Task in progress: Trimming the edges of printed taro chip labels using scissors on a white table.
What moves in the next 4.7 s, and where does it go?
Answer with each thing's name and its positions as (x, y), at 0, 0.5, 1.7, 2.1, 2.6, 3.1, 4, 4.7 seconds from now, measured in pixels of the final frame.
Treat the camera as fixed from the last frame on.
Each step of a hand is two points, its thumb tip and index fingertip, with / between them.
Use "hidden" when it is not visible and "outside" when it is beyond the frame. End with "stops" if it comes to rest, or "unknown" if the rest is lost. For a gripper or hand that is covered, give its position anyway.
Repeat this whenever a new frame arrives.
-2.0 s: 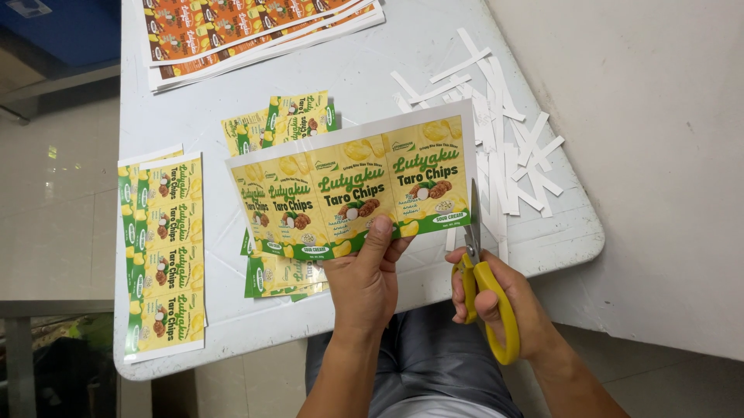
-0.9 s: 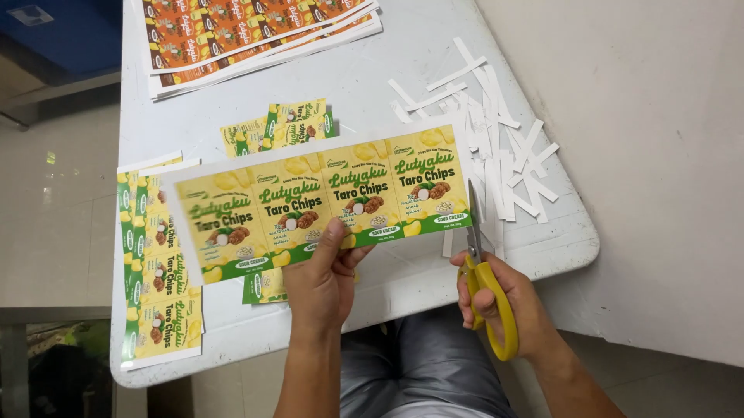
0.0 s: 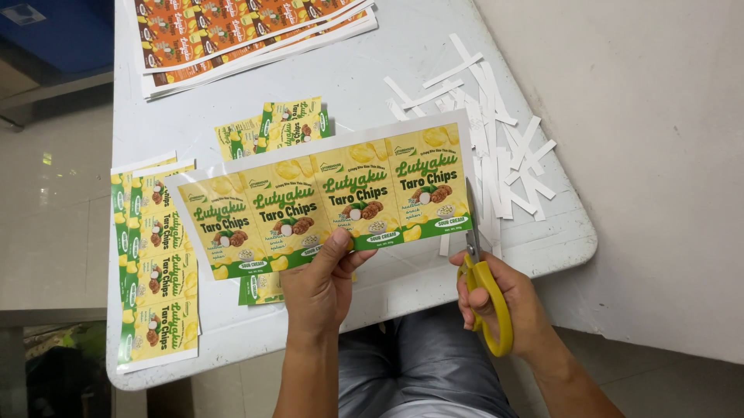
yellow-handled scissors: (478, 267) (478, 268) (482, 270) (482, 269) (483, 265) (486, 260) (491, 227) (453, 311)
yellow-green taro chips label strip: (323, 197) (330, 195) (336, 211) (339, 213) (338, 220) (344, 224) (358, 214) (333, 112)
left hand: (341, 237)/(335, 226) (364, 235)/(343, 207) (371, 245)/(344, 213) (374, 250)/(349, 215) (374, 254)/(342, 217) (377, 258)/(342, 221) (370, 254)/(356, 218) (308, 145)/(291, 118)
right hand: (473, 293)/(450, 265) (466, 296)/(451, 264) (482, 299)/(450, 267) (482, 300)/(449, 267) (474, 296)/(457, 270) (482, 286)/(456, 262) (487, 227)/(469, 247) (465, 347)/(424, 304)

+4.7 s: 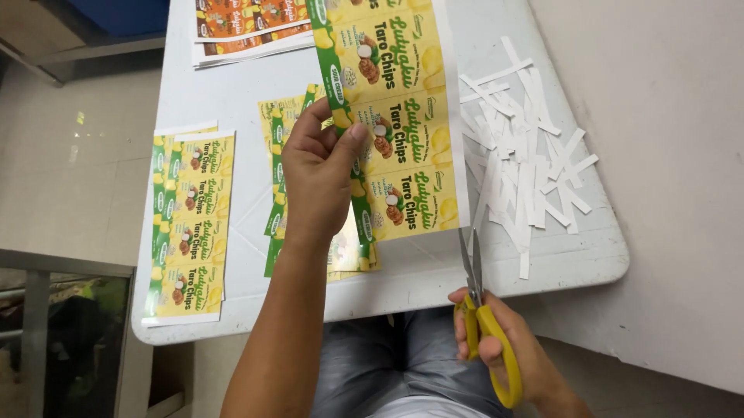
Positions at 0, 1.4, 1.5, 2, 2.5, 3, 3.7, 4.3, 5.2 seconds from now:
yellow-handled scissors: (480, 311) (480, 290) (480, 289) (481, 289) (482, 288) (483, 290) (486, 288) (487, 297) (493, 294)
yellow-green taro chips label strip: (389, 99) (409, 115) (409, 114) (409, 114) (409, 114) (410, 120) (416, 135) (425, 136) (428, 164)
left hand: (362, 128)/(346, 100) (378, 141)/(365, 120) (378, 141)/(365, 118) (379, 143)/(365, 118) (381, 142)/(369, 119) (386, 150)/(375, 118) (394, 160)/(385, 134) (395, 164)/(375, 128) (403, 192)/(388, 150)
right hand: (493, 348)/(448, 302) (494, 327)/(450, 281) (493, 327)/(450, 283) (484, 323)/(451, 284) (469, 316)/(455, 284) (486, 327)/(455, 289) (479, 320)/(457, 286) (477, 336)/(461, 291) (492, 327)/(462, 298)

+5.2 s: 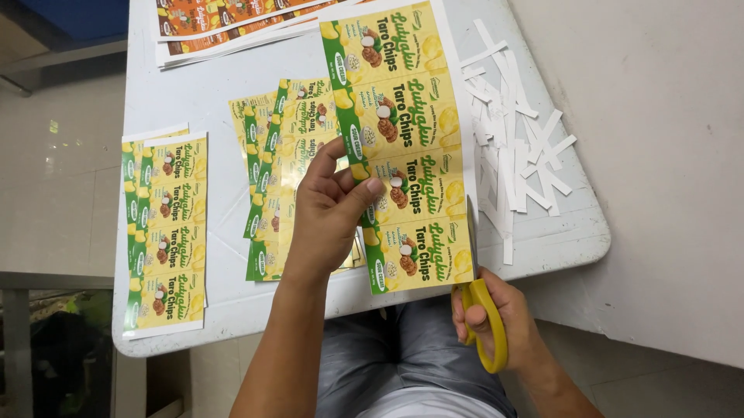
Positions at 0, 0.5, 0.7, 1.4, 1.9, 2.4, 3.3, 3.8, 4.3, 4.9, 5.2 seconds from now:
yellow-handled scissors: (477, 282) (477, 283) (479, 283) (480, 283) (485, 285) (492, 290) (488, 287) stops
yellow-green taro chips label strip: (402, 154) (404, 155) (401, 155) (399, 160) (401, 171) (407, 176) (405, 179) (406, 179) (404, 185) (409, 201) (408, 202)
left hand: (379, 185)/(361, 142) (379, 184)/(360, 141) (380, 188)/(363, 145) (378, 192)/(365, 148) (379, 199)/(367, 152) (382, 203)/(369, 150) (383, 206)/(373, 152) (384, 207)/(374, 152) (384, 165)/(366, 122) (389, 185)/(377, 142) (389, 184)/(377, 139)
right hand: (475, 316)/(447, 288) (469, 319)/(445, 285) (476, 316)/(451, 293) (479, 314)/(456, 270) (469, 310)/(450, 277) (465, 313)/(453, 280) (469, 317)/(454, 281) (471, 316)/(454, 279) (450, 313)/(453, 291) (450, 320)/(449, 274) (448, 326)/(450, 276)

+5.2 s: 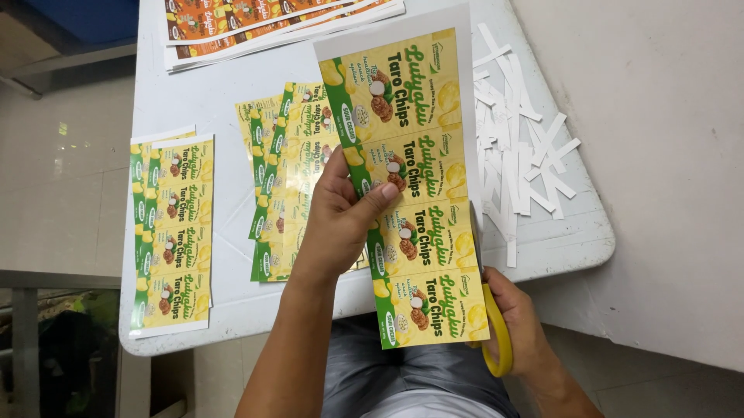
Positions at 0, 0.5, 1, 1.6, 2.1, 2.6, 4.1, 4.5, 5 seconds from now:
yellow-green taro chips label strip: (413, 204) (414, 205) (422, 219) (421, 222) (428, 231) (430, 234) (434, 265) (437, 283) (437, 282)
left hand: (394, 186)/(382, 142) (396, 188)/(384, 144) (405, 202)/(395, 156) (404, 203)/(396, 158) (411, 215)/(399, 165) (414, 222)/(402, 172) (418, 204)/(410, 175) (425, 220)/(417, 185) (424, 220)/(415, 184)
right hand: (452, 328)/(454, 278) (467, 332)/(453, 275) (459, 307)/(455, 275) (461, 300)/(455, 278) (464, 296)/(459, 273) (467, 296)/(458, 273) (467, 298)/(458, 273) (462, 305)/(460, 276) (465, 298)/(460, 280)

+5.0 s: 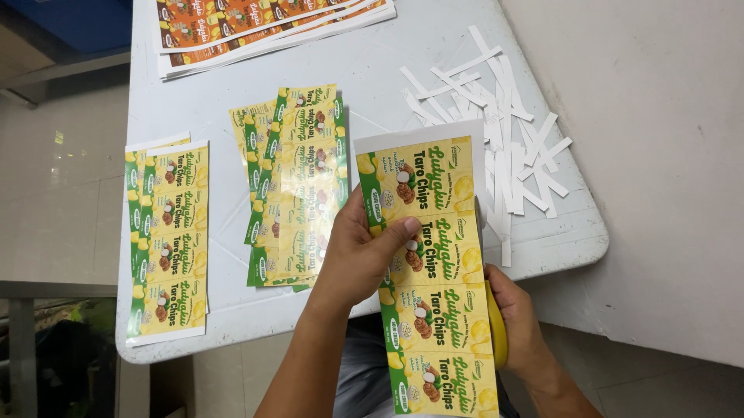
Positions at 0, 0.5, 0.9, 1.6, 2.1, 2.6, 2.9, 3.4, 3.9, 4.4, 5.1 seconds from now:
yellow-handled scissors: (491, 291) (493, 287) (492, 287) (496, 282) (494, 284) (494, 274) (492, 274) (480, 211) (524, 148) (608, 140) (493, 274)
yellow-green taro chips label strip: (430, 283) (433, 300) (434, 299) (439, 312) (437, 311) (438, 320) (437, 320) (426, 290) (382, 253) (415, 247) (323, 156)
left hand: (416, 222)/(407, 187) (420, 234)/(412, 196) (420, 234)/(412, 196) (425, 247)/(418, 207) (426, 246)/(420, 206) (427, 253)/(420, 217) (427, 253)/(420, 217) (421, 228)/(412, 191) (379, 211)/(360, 168) (356, 252)/(380, 216) (360, 181)/(348, 163)
right hand: (460, 298)/(455, 281) (464, 294)/(458, 271) (460, 300)/(455, 271) (464, 288)/(458, 263) (469, 290)/(457, 265) (467, 279)/(458, 258) (467, 281)/(457, 262) (456, 226)/(452, 224) (534, 146)/(503, 150) (546, 163)/(566, 147) (509, 312)/(462, 263)

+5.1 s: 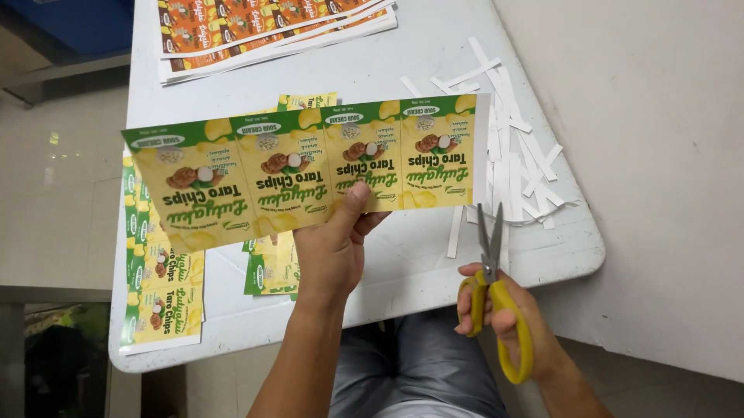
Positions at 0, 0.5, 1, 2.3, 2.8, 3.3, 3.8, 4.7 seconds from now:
yellow-handled scissors: (492, 284) (489, 272) (490, 271) (487, 269) (488, 269) (486, 269) (495, 271) (499, 268)
yellow-green taro chips label strip: (323, 165) (335, 181) (338, 184) (334, 187) (333, 188) (334, 191) (347, 209) (353, 218)
left hand: (360, 190)/(348, 171) (372, 208)/(353, 181) (374, 211)/(357, 185) (370, 212)/(359, 192) (372, 213)/(361, 194) (373, 215)/(354, 188) (381, 233)/(373, 218) (386, 244)/(376, 222)
right hand: (509, 323)/(461, 273) (501, 310)/(458, 262) (499, 308)/(457, 262) (489, 301)/(457, 266) (485, 299)/(459, 267) (485, 302)/(458, 269) (496, 303)/(461, 266) (503, 298)/(466, 265)

